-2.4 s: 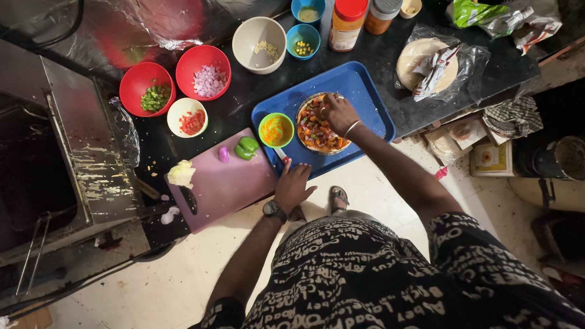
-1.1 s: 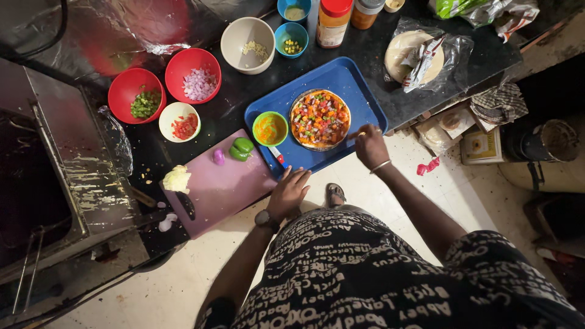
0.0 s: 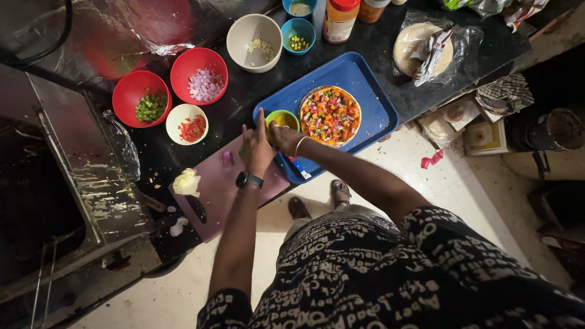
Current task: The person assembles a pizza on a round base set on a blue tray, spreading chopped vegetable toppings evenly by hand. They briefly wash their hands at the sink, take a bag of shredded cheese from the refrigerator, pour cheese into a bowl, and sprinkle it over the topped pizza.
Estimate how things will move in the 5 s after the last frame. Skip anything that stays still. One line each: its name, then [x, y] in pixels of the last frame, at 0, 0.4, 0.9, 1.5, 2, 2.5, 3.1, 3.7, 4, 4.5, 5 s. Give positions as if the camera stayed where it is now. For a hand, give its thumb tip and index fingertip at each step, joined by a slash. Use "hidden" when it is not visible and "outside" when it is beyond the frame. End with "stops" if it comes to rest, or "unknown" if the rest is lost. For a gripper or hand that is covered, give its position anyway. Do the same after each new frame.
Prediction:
small green bowl: [282, 124] [281, 128] [280, 129] [284, 127] [274, 115] [231, 107] hidden hidden hidden hidden hidden
left hand: [276, 146]/[259, 110] [284, 146]/[258, 110] [284, 148]/[264, 109] [293, 145]/[274, 102] [284, 133]/[262, 97] [252, 111]/[225, 97] [473, 199]/[476, 187] outside outside outside outside
right hand: [269, 148]/[268, 117] [318, 110]/[320, 96] [353, 102]/[349, 98] [347, 107]/[339, 93] [334, 148]/[319, 140] [379, 156]/[380, 140] [531, 245]/[535, 232] outside outside outside outside

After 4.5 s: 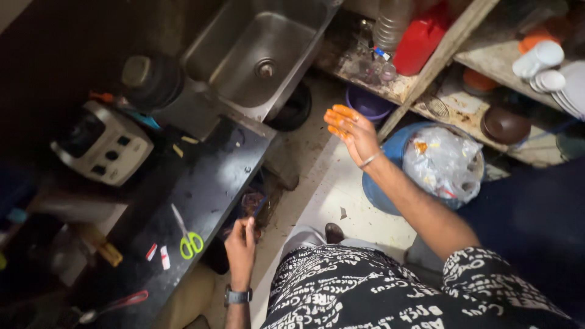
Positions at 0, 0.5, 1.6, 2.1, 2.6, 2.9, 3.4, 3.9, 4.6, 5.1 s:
left hand: [252, 221]/[249, 222] [235, 20]/[214, 13] outside [220, 11]/[220, 14] [229, 1]/outside outside outside/[235, 5] [222, 1]/outside outside outside
right hand: [342, 121]/[337, 108] [272, 58]/[269, 49] [218, 15]/[222, 22] [231, 18]/[229, 13] [234, 6]/[232, 2] [234, 25]/[230, 22] [223, 14]/[224, 8] [229, 12]/[230, 15] [273, 67]/[274, 57] [359, 126]/[360, 118]

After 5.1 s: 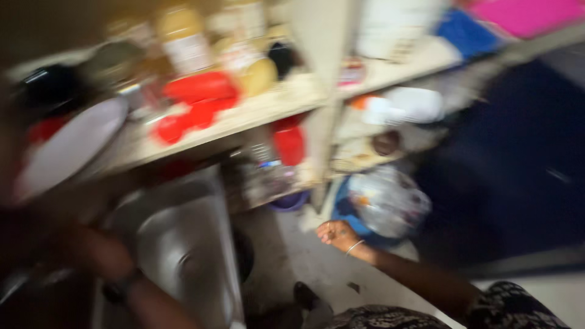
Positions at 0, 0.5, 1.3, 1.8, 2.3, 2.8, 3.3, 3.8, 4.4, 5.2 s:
left hand: [92, 227]/[79, 221] outside outside outside outside unknown
right hand: [320, 237]/[313, 229] outside/[524, 327] outside outside outside unknown

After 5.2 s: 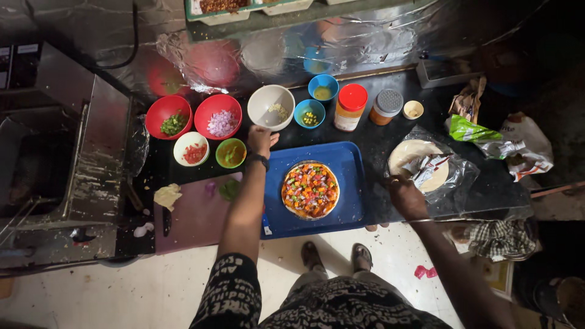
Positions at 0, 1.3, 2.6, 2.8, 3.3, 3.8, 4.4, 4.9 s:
large beige bowl: [271, 108] [391, 193] [399, 173] stops
left hand: [270, 119]/[267, 121] [365, 195]/[358, 191] [350, 223]/[346, 222] [320, 226]/[318, 222] [309, 234]/[307, 226] [307, 234]/[305, 224] [305, 234]/[301, 226] [323, 272]/[315, 261]
right hand: [390, 185]/[386, 181] [369, 214]/[369, 210] [330, 173]/[325, 170] [321, 169]/[316, 171] [301, 167]/[301, 168] [301, 180]/[291, 179] [319, 181]/[310, 176] [313, 186]/[304, 177]

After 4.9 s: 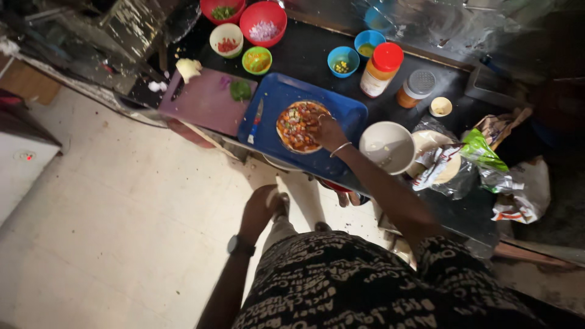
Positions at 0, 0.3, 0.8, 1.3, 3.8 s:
left hand: [276, 198]/[274, 187] [228, 264]/[226, 259] outside outside outside
right hand: [309, 126]/[306, 115] [320, 110]/[317, 109] unknown

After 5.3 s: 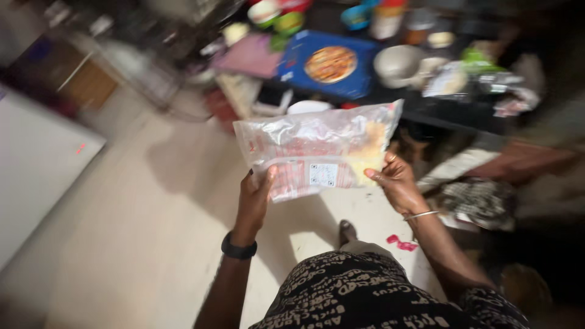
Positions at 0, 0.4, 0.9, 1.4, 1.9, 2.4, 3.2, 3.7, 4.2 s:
clear plastic bag of shredded cheese: [318, 151] [425, 87] [440, 28] [429, 46] [419, 46] [430, 55] [433, 53] [433, 49] [438, 48]
left hand: [274, 172]/[280, 165] [378, 92]/[373, 77] [408, 42]/outside [416, 53]/[422, 40] [403, 47]/[403, 22] [402, 89]/[407, 68] [404, 79]/[412, 68] [409, 79]/[417, 71] [408, 74]/[417, 66]
right hand: [367, 172]/[367, 158] [460, 118]/[468, 111] [459, 55]/[483, 34] [433, 53]/[451, 36] [445, 54]/[450, 47] [463, 49]/[472, 46] [463, 49]/[463, 52] [459, 42]/[461, 42] [469, 42]/[470, 43]

